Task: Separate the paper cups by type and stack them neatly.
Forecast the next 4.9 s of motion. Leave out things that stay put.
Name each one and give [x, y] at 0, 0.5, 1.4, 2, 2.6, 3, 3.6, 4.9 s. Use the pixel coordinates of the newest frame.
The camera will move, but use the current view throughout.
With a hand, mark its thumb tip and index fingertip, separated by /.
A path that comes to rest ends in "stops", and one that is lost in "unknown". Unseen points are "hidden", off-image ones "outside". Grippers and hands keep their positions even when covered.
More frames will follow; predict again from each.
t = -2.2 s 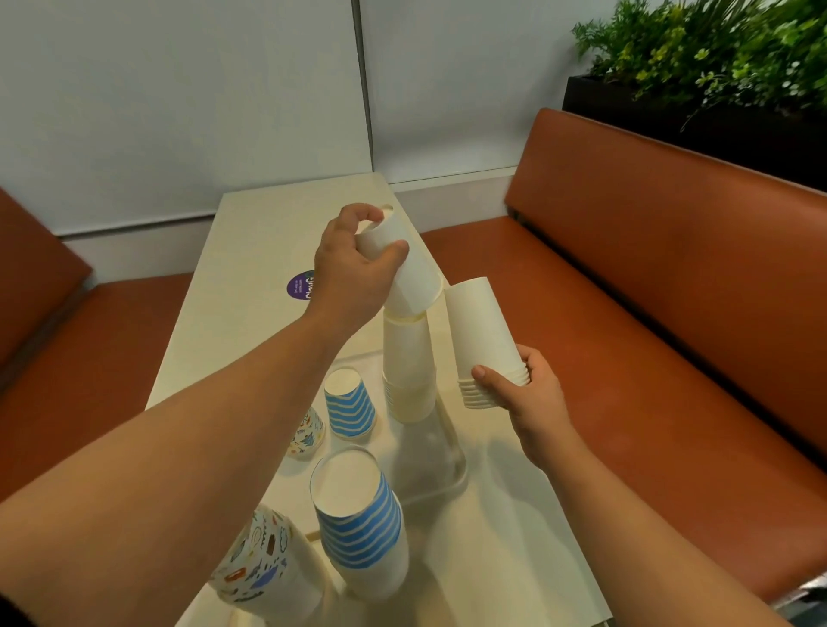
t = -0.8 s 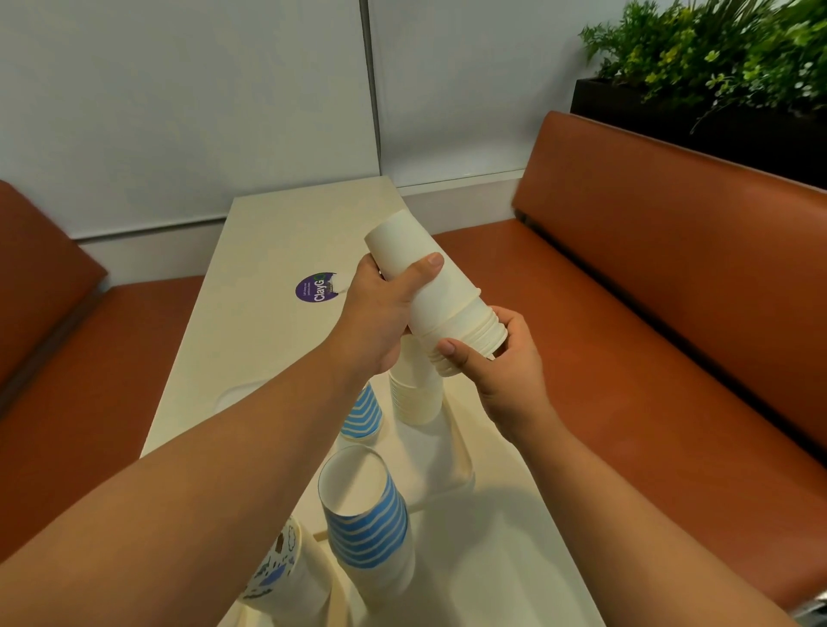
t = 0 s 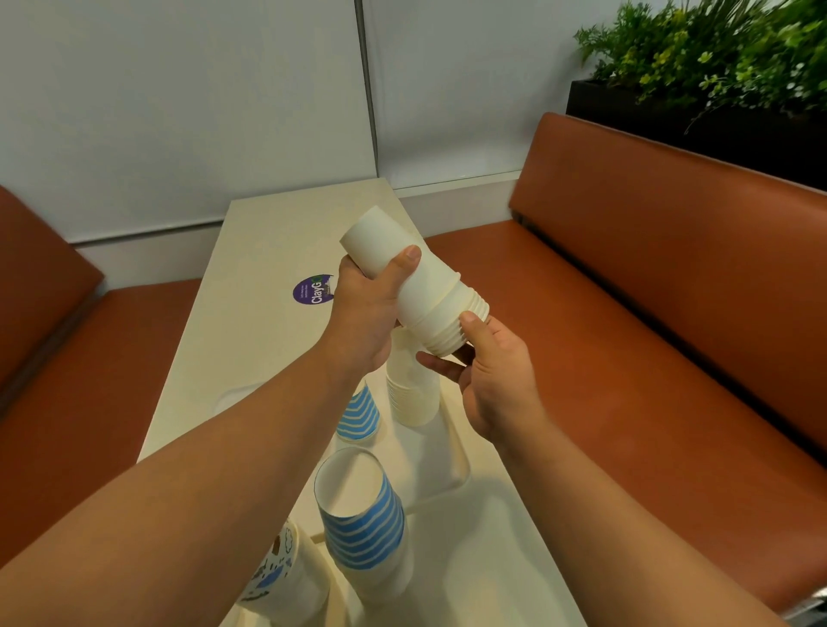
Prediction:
stack of white paper cups: [446, 315] [471, 314] [468, 314] [488, 302] [479, 306] [476, 316] [444, 264] [393, 236]
nested white paper cups: [397, 264] [378, 237] [411, 345] hidden hidden hidden hidden hidden
white paper cup: hidden hidden [445, 261] [411, 316] [409, 330] hidden hidden hidden
white paper cup: hidden hidden hidden hidden [411, 213] [407, 304] [408, 345] [408, 345]
left hand: [415, 253]/[383, 246] [395, 209]/[347, 216] [447, 225]/[419, 209] [439, 300]/[407, 259] [414, 179]/[378, 156] [431, 288]/[407, 257] [475, 278]/[430, 230] [418, 241]/[374, 203]
right hand: [463, 315]/[448, 305] [490, 337]/[493, 313] [485, 318]/[477, 303] [512, 328]/[504, 324] [499, 317]/[494, 318] [510, 324]/[493, 327] [480, 296]/[453, 291] [469, 333]/[459, 334]

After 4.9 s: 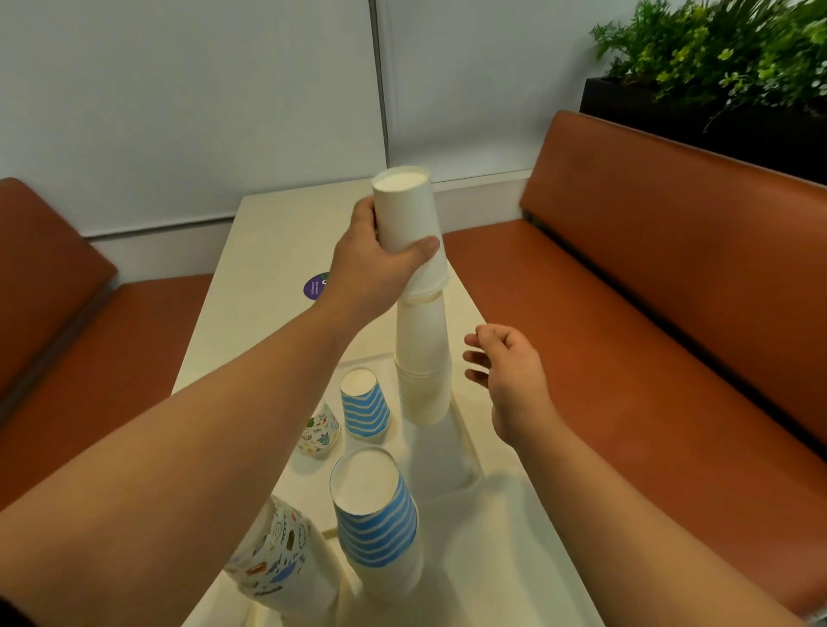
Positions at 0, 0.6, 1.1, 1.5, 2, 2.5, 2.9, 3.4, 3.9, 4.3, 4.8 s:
stack of white paper cups: [410, 233] [424, 313] stops
stack of blue zigzag cups: [376, 521] [376, 521] [483, 486] [514, 434] [495, 431] [495, 420] [429, 394] [427, 393] [421, 385] [412, 391] [414, 390]
blue zigzag paper cup: hidden hidden hidden hidden hidden hidden [409, 333] [347, 343] [356, 405] stops
blue zigzag paper cup: hidden hidden hidden hidden hidden hidden hidden hidden hidden [384, 331] [371, 313]
left hand: [435, 238]/[391, 199] [409, 475]/[413, 402] [512, 505]/[502, 406] [539, 410]/[511, 354] [507, 395]/[476, 346] [511, 387]/[477, 336] [426, 339]/[394, 295] [351, 353]/[341, 309] [386, 347]/[383, 309] [395, 362]/[390, 320] [384, 334]/[376, 303]
right hand: [484, 331]/[473, 332] [439, 490]/[416, 444] [454, 548]/[471, 467] [491, 475]/[507, 417] [476, 473]/[492, 414] [475, 457]/[484, 409] [409, 413]/[419, 372] [403, 411]/[416, 380] [400, 402]/[406, 376] [386, 401]/[392, 375] [388, 405]/[399, 375]

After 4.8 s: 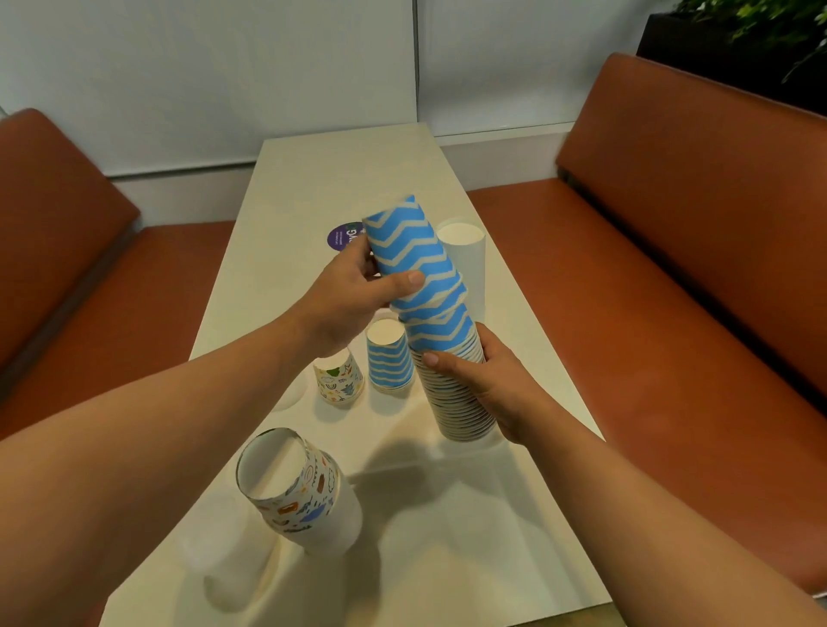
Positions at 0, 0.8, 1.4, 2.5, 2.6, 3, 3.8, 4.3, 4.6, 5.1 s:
stack of blue zigzag cups: [446, 346] [456, 355] [444, 374] [436, 367] [436, 370] [458, 382] [427, 354] [427, 357] [430, 367] [458, 361]
blue zigzag paper cup: [413, 257] [385, 348] [385, 348] hidden hidden hidden hidden hidden hidden hidden
blue zigzag paper cup: hidden hidden [397, 258] [382, 353] [382, 353] [382, 353] hidden hidden hidden hidden
blue zigzag paper cup: hidden hidden hidden [422, 318] [418, 310] [366, 262] [376, 359] [376, 359] [376, 359] hidden
blue zigzag paper cup: hidden hidden hidden hidden hidden hidden [415, 299] [400, 278] [381, 251] [385, 287]
left hand: [422, 283]/[413, 251] [400, 292]/[375, 267] [401, 235]/[385, 202] [421, 296]/[422, 258] [416, 290]/[419, 261] [377, 249]/[359, 221] [438, 316]/[434, 285] [414, 291]/[413, 263] [395, 261]/[396, 240] [410, 306]/[385, 261]
right hand: [422, 359]/[431, 330] [447, 372]/[439, 345] [434, 382]/[428, 356] [428, 381]/[416, 358] [432, 384]/[416, 358] [454, 392]/[438, 377] [419, 361]/[409, 344] [410, 364]/[411, 339] [417, 377]/[418, 348] [449, 363]/[446, 347]

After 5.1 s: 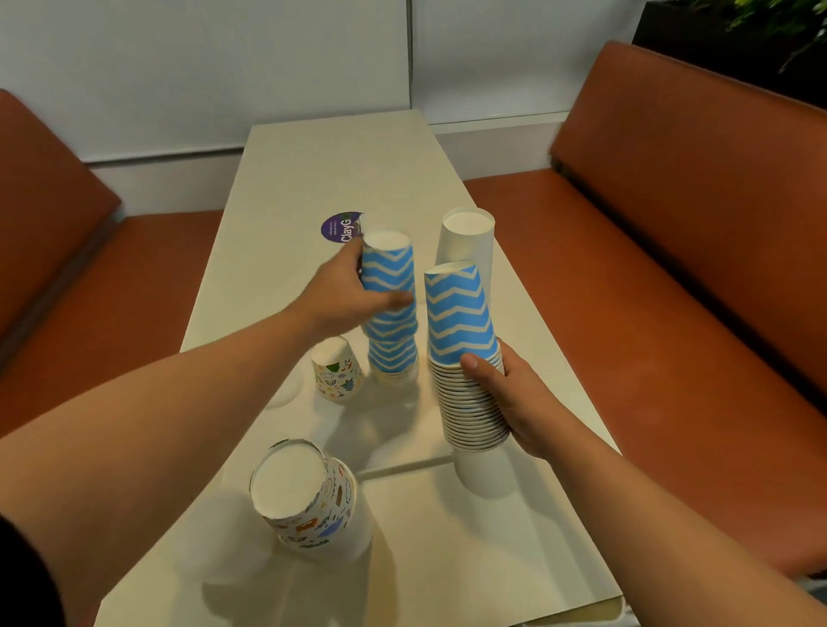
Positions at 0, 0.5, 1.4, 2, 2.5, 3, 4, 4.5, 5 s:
stack of blue zigzag cups: [465, 356] [436, 337] [461, 361] [438, 353] [467, 371] [456, 350] [461, 365] [438, 346] [458, 369]
blue zigzag paper cup: [388, 279] [382, 352] hidden hidden hidden hidden hidden hidden hidden
blue zigzag paper cup: hidden [430, 281] [388, 279] [386, 339] [386, 339] hidden hidden hidden hidden
blue zigzag paper cup: hidden hidden hidden [428, 305] [373, 235] [390, 333] hidden hidden hidden
blue zigzag paper cup: hidden hidden hidden hidden hidden hidden [386, 300] [387, 310] [389, 321]
blue zigzag paper cup: hidden hidden hidden hidden hidden hidden hidden [428, 300] [369, 220]
left hand: [415, 299]/[386, 252] [454, 309]/[440, 268] [418, 304]/[384, 256] [428, 268]/[418, 257] [381, 209]/[362, 195] [426, 254]/[404, 233] [398, 273]/[366, 218] [449, 319]/[427, 273] [394, 235]/[359, 193]
right hand: [459, 358]/[451, 341] [438, 341]/[404, 337] [459, 363]/[437, 353] [427, 364]/[412, 346] [459, 386]/[449, 362] [456, 357]/[429, 348] [455, 384]/[440, 362] [435, 362]/[413, 351] [452, 387]/[439, 370]

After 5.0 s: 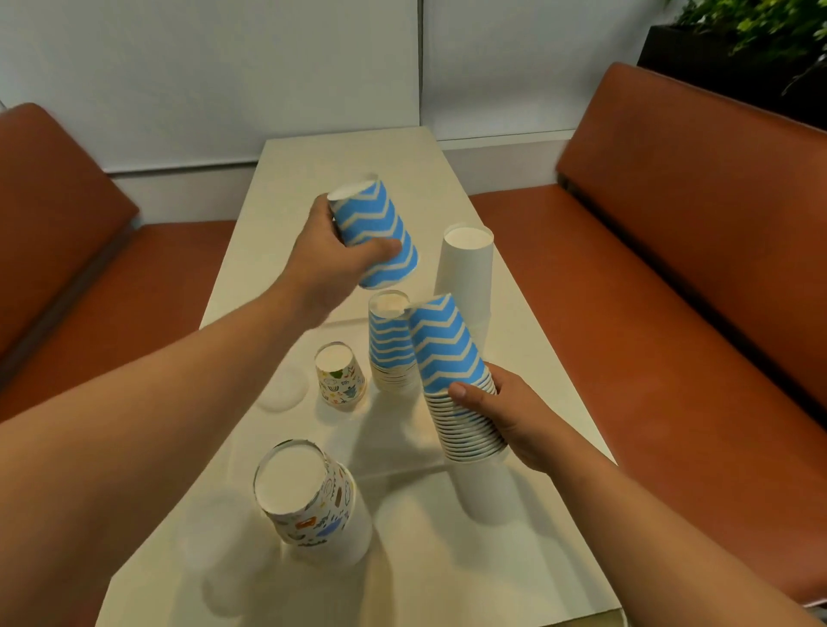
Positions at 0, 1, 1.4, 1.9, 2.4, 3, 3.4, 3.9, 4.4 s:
stack of blue zigzag cups: [456, 378] [429, 354] [442, 372] [455, 372] [439, 352] [459, 375] [452, 370] [429, 341] [449, 366]
blue zigzag paper cup: [373, 233] [380, 310] [382, 342] hidden hidden hidden hidden hidden hidden
blue zigzag paper cup: hidden [413, 300] [398, 268] [381, 265] [388, 346] hidden hidden hidden hidden
blue zigzag paper cup: hidden hidden hidden hidden hidden [384, 283] [389, 322] hidden hidden
blue zigzag paper cup: hidden hidden hidden hidden hidden hidden hidden [424, 303] [380, 269]
left hand: [396, 247]/[365, 207] [433, 298]/[417, 276] [413, 268]/[404, 251] [414, 275]/[375, 238] [444, 295]/[422, 248] [396, 274]/[374, 248] [400, 259]/[379, 246] [436, 312]/[434, 291] [401, 288]/[376, 249]
right hand: [449, 394]/[438, 378] [416, 374]/[410, 350] [427, 391]/[432, 359] [443, 395]/[448, 365] [428, 374]/[425, 351] [451, 390]/[444, 373] [441, 383]/[436, 366] [416, 370]/[414, 342] [436, 397]/[437, 371]

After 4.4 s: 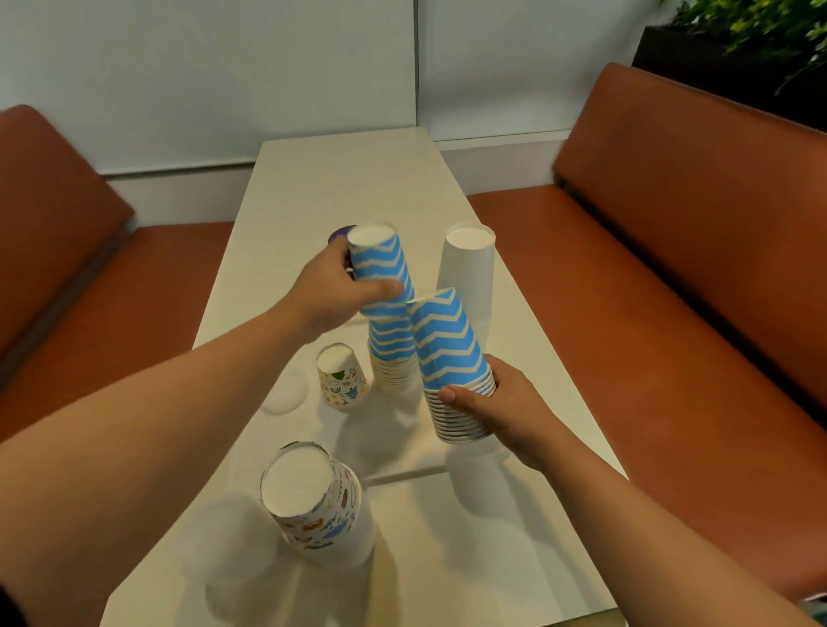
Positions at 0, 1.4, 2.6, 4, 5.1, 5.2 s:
stack of blue zigzag cups: [452, 366] [448, 367] [430, 336] [417, 328] [442, 338] [447, 339]
blue zigzag paper cup: [381, 270] [389, 322] hidden hidden hidden hidden
blue zigzag paper cup: hidden hidden [424, 304] hidden [386, 314] [386, 314]
blue zigzag paper cup: hidden hidden hidden [410, 304] [364, 185] [373, 218]
left hand: [403, 288]/[377, 249] [397, 219]/[377, 201] [450, 301]/[421, 269] [430, 320]/[416, 288] [391, 198]/[352, 158] [399, 227]/[362, 188]
right hand: [441, 397]/[440, 371] [432, 400]/[441, 368] [416, 375]/[414, 343] [408, 370]/[407, 338] [432, 375]/[440, 334] [436, 378]/[444, 337]

